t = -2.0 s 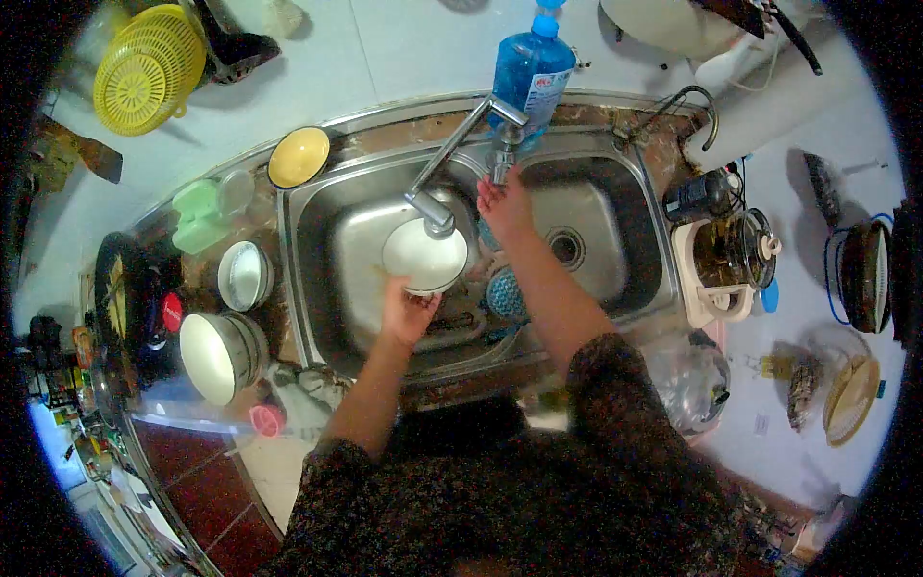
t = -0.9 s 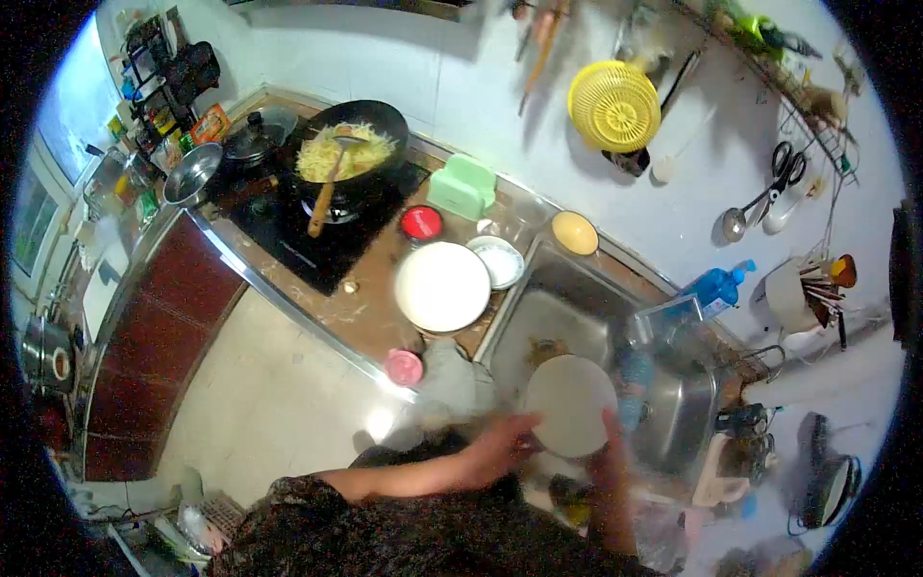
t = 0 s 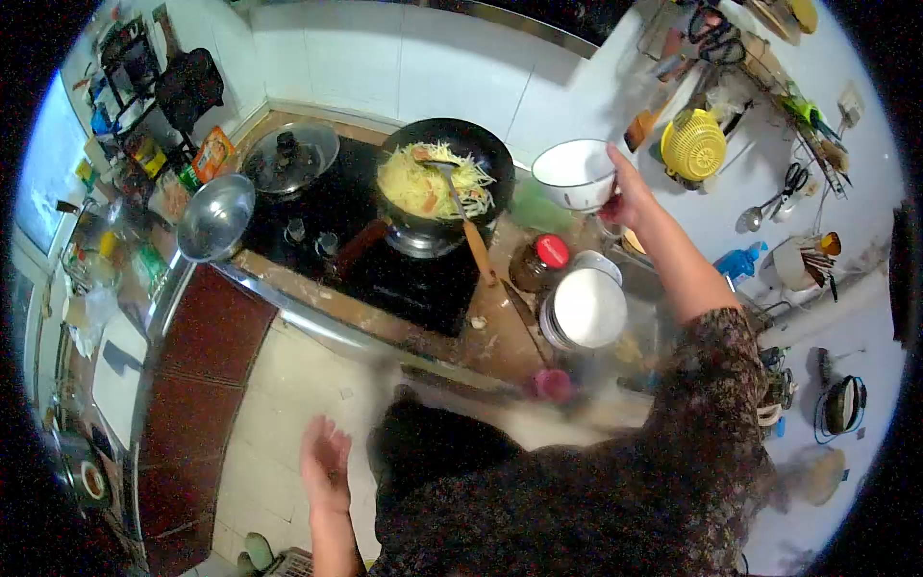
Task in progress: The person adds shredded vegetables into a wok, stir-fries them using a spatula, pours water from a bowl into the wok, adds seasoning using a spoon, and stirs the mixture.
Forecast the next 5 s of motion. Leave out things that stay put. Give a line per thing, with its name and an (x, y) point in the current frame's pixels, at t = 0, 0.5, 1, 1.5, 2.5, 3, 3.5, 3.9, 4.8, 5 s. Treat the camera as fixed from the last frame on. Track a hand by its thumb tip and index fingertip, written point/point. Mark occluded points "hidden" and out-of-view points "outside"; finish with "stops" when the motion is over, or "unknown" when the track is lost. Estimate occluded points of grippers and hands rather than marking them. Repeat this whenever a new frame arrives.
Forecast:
white ceramic bowl: (575, 175) (452, 130) (504, 132) (435, 121) (260, 254) (264, 242) (259, 232) stops
metal spatula with wooden handle: (466, 221) (466, 221) (466, 221) (466, 221) (466, 221) (470, 217) (500, 194) (465, 226) (493, 185) (506, 168)
left hand: (311, 426)/(321, 416) (257, 377)/(268, 374) (240, 333)/(250, 331) (234, 287)/(246, 288) (261, 286)/(270, 291) (265, 274)/(271, 275) (273, 280)/(275, 278) (365, 245)/(370, 260) (363, 265)/(362, 246) (364, 268)/(363, 249)
right hand: (610, 141)/(592, 166) (464, 96)/(481, 122) (494, 100)/(540, 108) (468, 93)/(461, 121) (411, 199)/(433, 189) (462, 246)/(493, 232) (521, 230)/(522, 200) (489, 247)/(484, 223) (516, 193)/(514, 175) (549, 164)/(533, 144)

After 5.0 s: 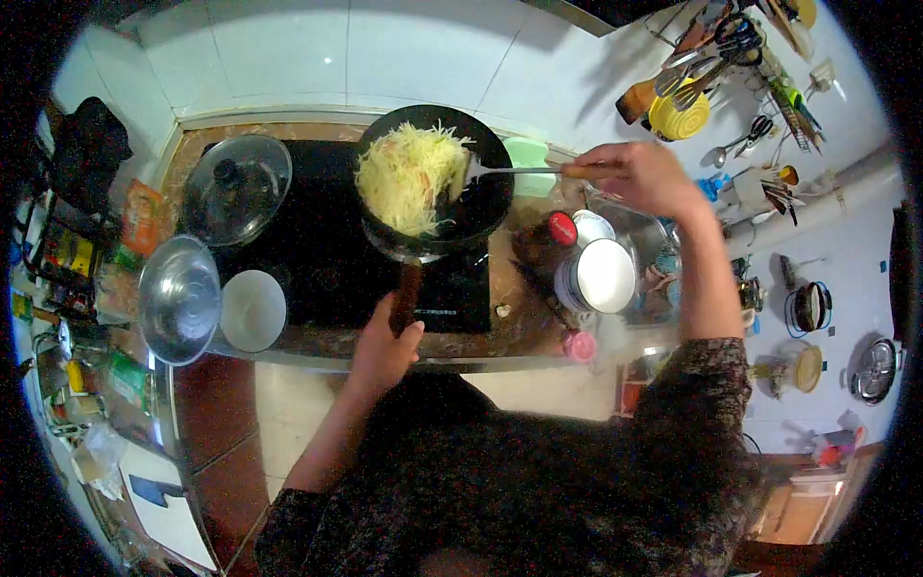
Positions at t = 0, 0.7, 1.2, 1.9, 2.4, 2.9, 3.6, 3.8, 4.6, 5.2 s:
metal spatula with wooden handle: (532, 170) (547, 195) (540, 153) (483, 170) (520, 174) (462, 138) (565, 173) (539, 189) (497, 169) (515, 188)
pile of shredded vegetables: (408, 176) (410, 177) (410, 176) (404, 169) (421, 198) (424, 200) (435, 189) (433, 188) (411, 175) (418, 201)
right hand: (607, 186)/(585, 161) (596, 186)/(586, 175) (591, 156)/(605, 153) (511, 183)/(536, 193) (585, 198)/(584, 187) (507, 135)/(515, 127) (649, 178)/(623, 152) (607, 192)/(581, 180) (526, 184)/(541, 181) (567, 205)/(581, 202)

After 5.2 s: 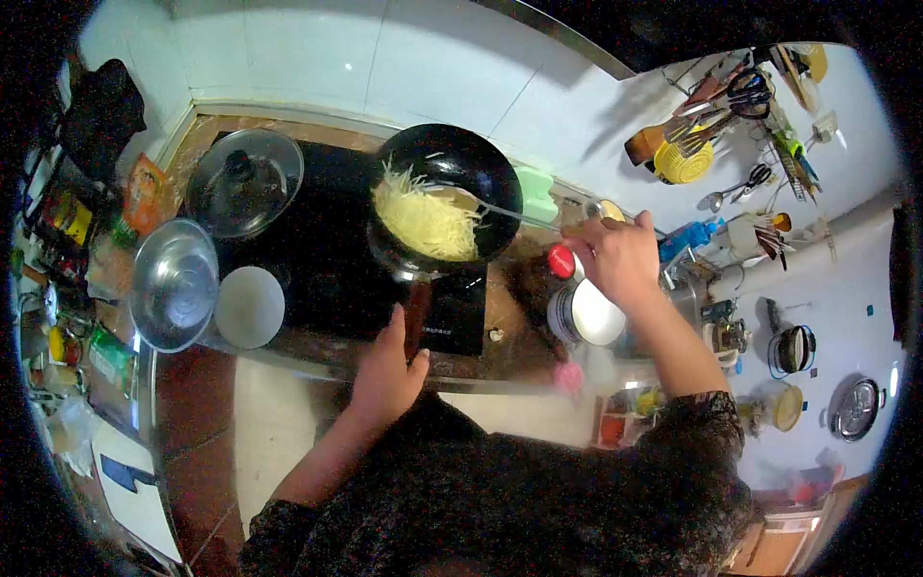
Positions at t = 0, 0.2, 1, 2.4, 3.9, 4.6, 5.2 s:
metal spatula with wooden handle: (525, 218) (544, 194) (520, 198) (515, 199) (546, 207) (499, 198) (522, 201)
pile of shredded vegetables: (425, 219) (426, 219) (449, 228) (423, 194) (426, 194) (436, 206) (435, 195)
left hand: (425, 355)/(395, 305) (423, 355)/(394, 305) (425, 356)/(394, 310) (422, 356)/(393, 306) (423, 356)/(392, 313) (426, 357)/(393, 312) (325, 373)/(302, 345)
right hand: (574, 239)/(587, 237) (586, 217)/(604, 216) (573, 208)/(583, 198) (538, 223)/(549, 220) (582, 240)/(584, 224) (540, 232)/(532, 209) (554, 255)/(551, 244)

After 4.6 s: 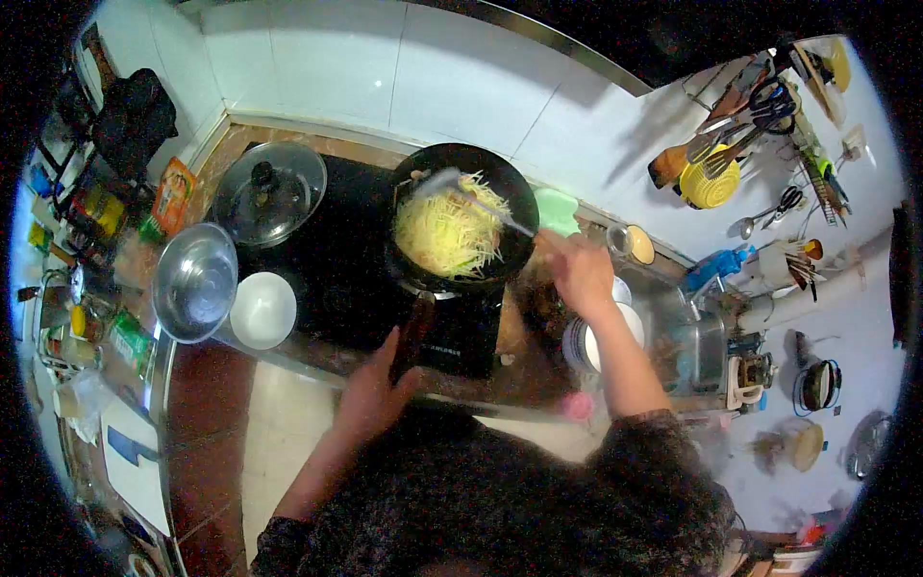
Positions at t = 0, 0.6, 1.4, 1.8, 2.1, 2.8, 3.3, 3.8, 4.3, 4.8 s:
metal spatula with wooden handle: (506, 221) (533, 224) (465, 262) (365, 238) (323, 226) (282, 251) (299, 258) (271, 247) (286, 254) (299, 268)
left hand: (418, 375)/(391, 328) (322, 380)/(304, 351) (187, 366)/(174, 332) (116, 318)/(113, 313) (39, 235)/(39, 234) (64, 154)/(63, 152) (40, 170)/(41, 169) (51, 196)/(53, 191) (49, 168)/(48, 185) (54, 161)/(54, 165)
right hand: (548, 257)/(540, 232) (563, 281)/(562, 269) (478, 345)/(468, 360) (372, 333)/(380, 335) (335, 312)/(341, 315) (272, 339)/(287, 328) (286, 341)/(301, 332) (267, 323)/(278, 322) (281, 338)/(300, 338) (290, 350)/(310, 347)

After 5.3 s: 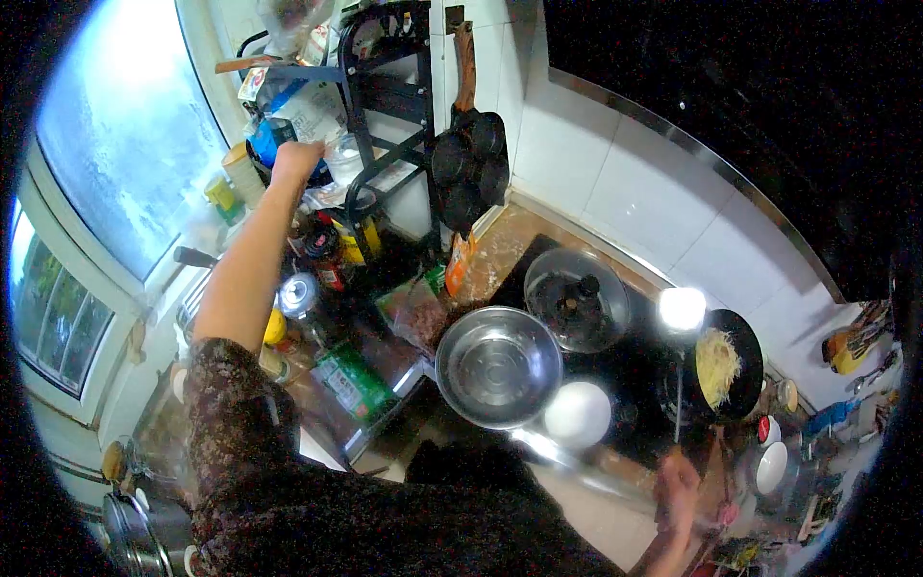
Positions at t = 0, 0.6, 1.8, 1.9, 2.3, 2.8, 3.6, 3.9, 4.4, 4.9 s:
metal spatula with wooden handle: (679, 402) (652, 391) (531, 398) (535, 397) (541, 399) (545, 403) (535, 403) (520, 406) (527, 405) (538, 405)
small seasoning spoon: hidden (317, 150) (449, 330) (455, 331) (300, 196) (340, 149) (300, 155) (339, 239) (461, 350) (337, 225)
left hand: (322, 147)/(312, 157) (301, 139)/(302, 149) (423, 360)/(435, 354) (424, 363)/(437, 358) (280, 222)/(286, 210) (335, 150)/(326, 154) (275, 153)/(282, 164) (304, 249)/(315, 257) (433, 372)/(445, 367) (315, 265)/(318, 253)
right hand: (667, 460)/(668, 460) (647, 460)/(651, 446) (571, 461)/(558, 458) (572, 462)/(560, 458) (573, 467)/(564, 460) (571, 471)/(565, 461) (563, 468)/(556, 458) (554, 471)/(547, 458) (562, 472)/(553, 459) (569, 471)/(561, 458)

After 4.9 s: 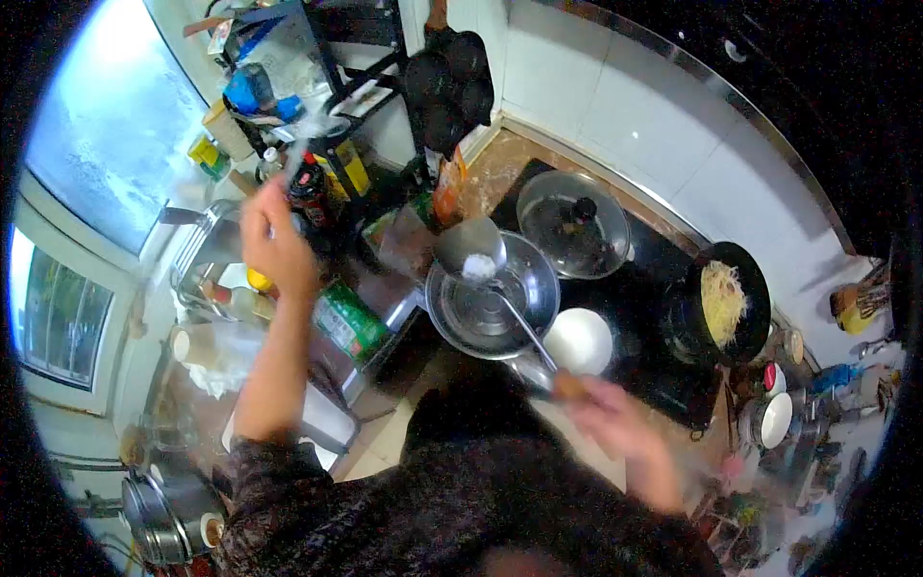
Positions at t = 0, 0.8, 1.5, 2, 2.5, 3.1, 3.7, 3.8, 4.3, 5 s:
metal spatula with wooden handle: (528, 330) (660, 344) (770, 347) (790, 322) (756, 324) (789, 341) (772, 300) (778, 322) (810, 348) (785, 320)
pile of shredded vegetables: (723, 303) (723, 303) (723, 303) (723, 303) (718, 300) (748, 322) (732, 323) (741, 335) (766, 336) (729, 307)
left hand: (280, 191)/(284, 179) (234, 107)/(236, 91) (553, 368)/(542, 342) (709, 420)/(704, 381) (696, 411)/(694, 371) stops
right hand: (563, 406)/(554, 390) (653, 432)/(645, 416) (763, 401)/(775, 380) (799, 360)/(802, 357) (773, 341)/(770, 349) (811, 369)/(812, 363) (795, 315)/(797, 310) (802, 338)/(800, 330) (844, 366)/(837, 354) (801, 336)/(803, 335)

